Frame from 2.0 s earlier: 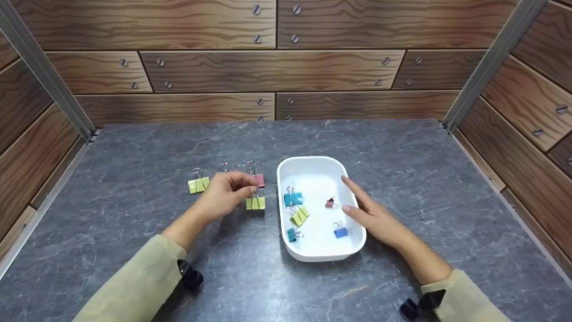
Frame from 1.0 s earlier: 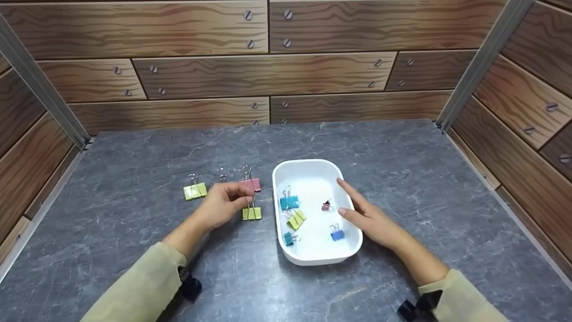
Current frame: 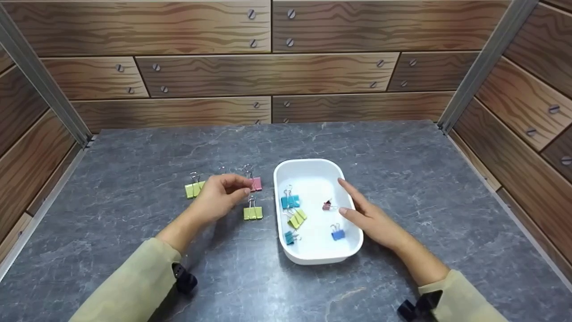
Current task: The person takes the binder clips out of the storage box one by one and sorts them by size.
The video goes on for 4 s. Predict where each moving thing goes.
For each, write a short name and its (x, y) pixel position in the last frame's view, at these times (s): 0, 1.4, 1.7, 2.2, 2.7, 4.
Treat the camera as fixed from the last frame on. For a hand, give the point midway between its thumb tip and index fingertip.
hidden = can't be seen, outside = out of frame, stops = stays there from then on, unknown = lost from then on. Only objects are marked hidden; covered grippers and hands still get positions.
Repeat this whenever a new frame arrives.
medium yellow binder clip: (298, 218) (298, 218) (298, 218) (298, 218) (299, 219) (302, 190)
left hand: (261, 193) (303, 204) (303, 211) (304, 214) (304, 213) (306, 185)

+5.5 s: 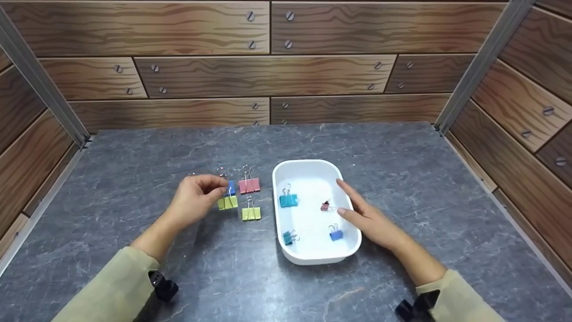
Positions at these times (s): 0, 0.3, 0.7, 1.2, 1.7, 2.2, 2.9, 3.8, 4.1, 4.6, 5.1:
medium yellow binder clip: (228, 203) (227, 206) (227, 211) (225, 213) stops
left hand: (237, 192) (237, 195) (237, 201) (236, 202) (236, 202) (235, 201) (263, 181) (305, 182) (302, 185) (302, 193) (302, 196)

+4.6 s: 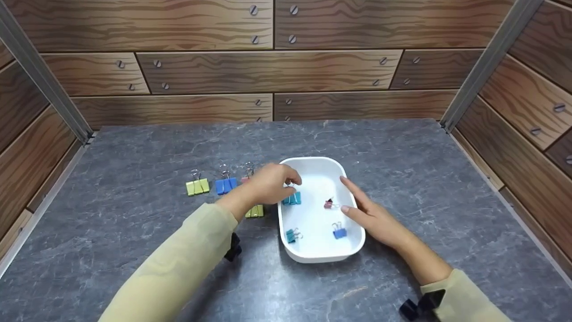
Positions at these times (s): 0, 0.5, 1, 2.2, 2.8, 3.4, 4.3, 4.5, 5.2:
medium teal binder clip: (292, 199) (291, 200) (292, 200) (296, 196) (284, 185) (245, 187) (205, 201) (204, 206) (202, 212)
left hand: (305, 190) (305, 194) (305, 195) (307, 187) (291, 174) (250, 176) (212, 190) (211, 195) (211, 201)

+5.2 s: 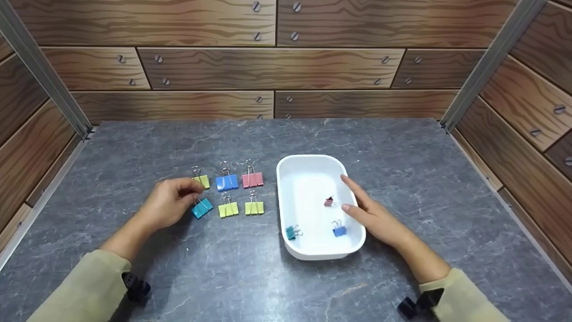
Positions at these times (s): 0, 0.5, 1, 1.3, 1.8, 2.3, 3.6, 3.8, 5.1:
left hand: (211, 197) (210, 197) (210, 191) (216, 184) (268, 191) (311, 208) (307, 231) (306, 231) (314, 225)

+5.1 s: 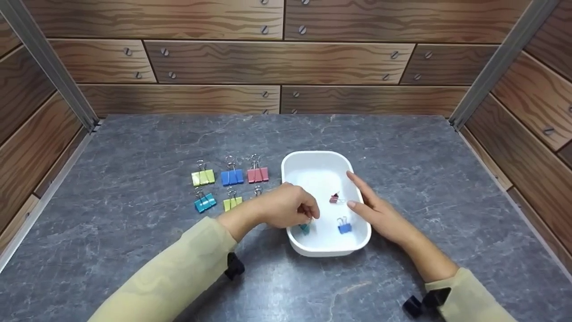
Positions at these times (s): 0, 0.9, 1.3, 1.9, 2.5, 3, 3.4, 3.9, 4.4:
small teal binder clip: (304, 228) (309, 201) (291, 195) (264, 198) (255, 216) (258, 226) stops
left hand: (319, 222) (320, 197) (302, 189) (276, 192) (267, 209) (270, 220) (270, 218) (290, 198) (341, 207)

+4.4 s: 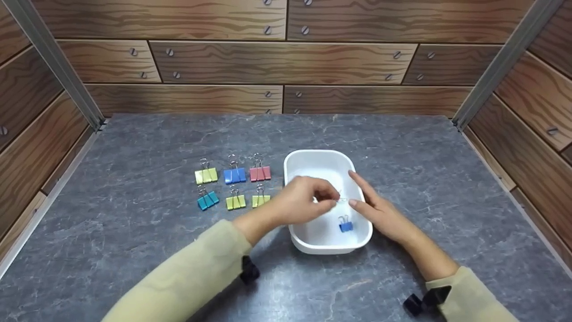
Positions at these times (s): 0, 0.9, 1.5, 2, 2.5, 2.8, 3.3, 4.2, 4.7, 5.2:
small blue binder clip: (346, 226) (346, 226) (344, 227) (337, 213) (308, 197) (282, 196) (254, 202) (234, 217) (236, 224) (237, 224)
left hand: (342, 205) (351, 218) (353, 222) (345, 208) (316, 193) (291, 193) (264, 199) (244, 213) (246, 218) (248, 218)

